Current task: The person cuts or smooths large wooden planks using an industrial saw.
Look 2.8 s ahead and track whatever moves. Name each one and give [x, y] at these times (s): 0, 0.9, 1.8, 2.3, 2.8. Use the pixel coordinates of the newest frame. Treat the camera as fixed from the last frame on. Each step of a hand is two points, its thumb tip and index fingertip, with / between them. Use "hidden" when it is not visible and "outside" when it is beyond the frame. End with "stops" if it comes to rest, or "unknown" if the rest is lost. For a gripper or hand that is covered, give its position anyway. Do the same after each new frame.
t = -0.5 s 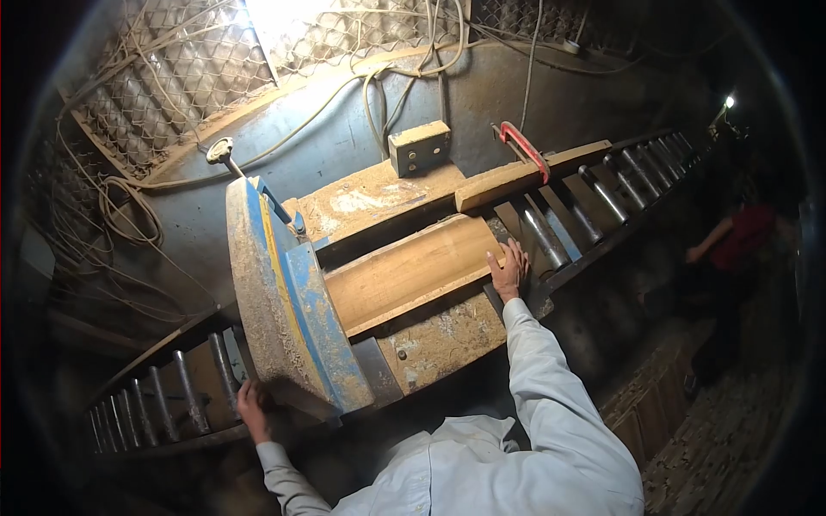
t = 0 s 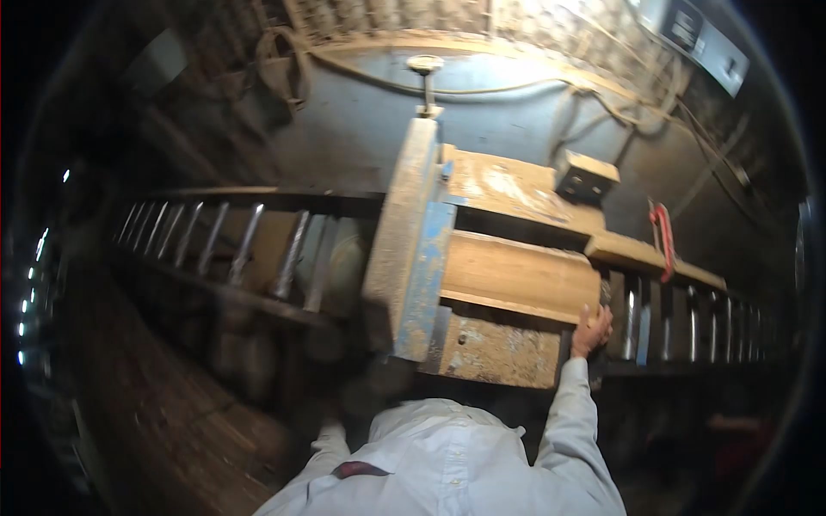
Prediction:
curved light wooden plank: [520, 276] [519, 274] [514, 278] [533, 300] hidden
left hand: [342, 400]/[337, 400] [333, 394]/[330, 393] [359, 423]/[362, 427] [354, 412]/[354, 410] unknown
right hand: [586, 309]/[601, 306] [592, 310]/[600, 307] [508, 314]/[528, 301] [561, 334]/[571, 325] unknown

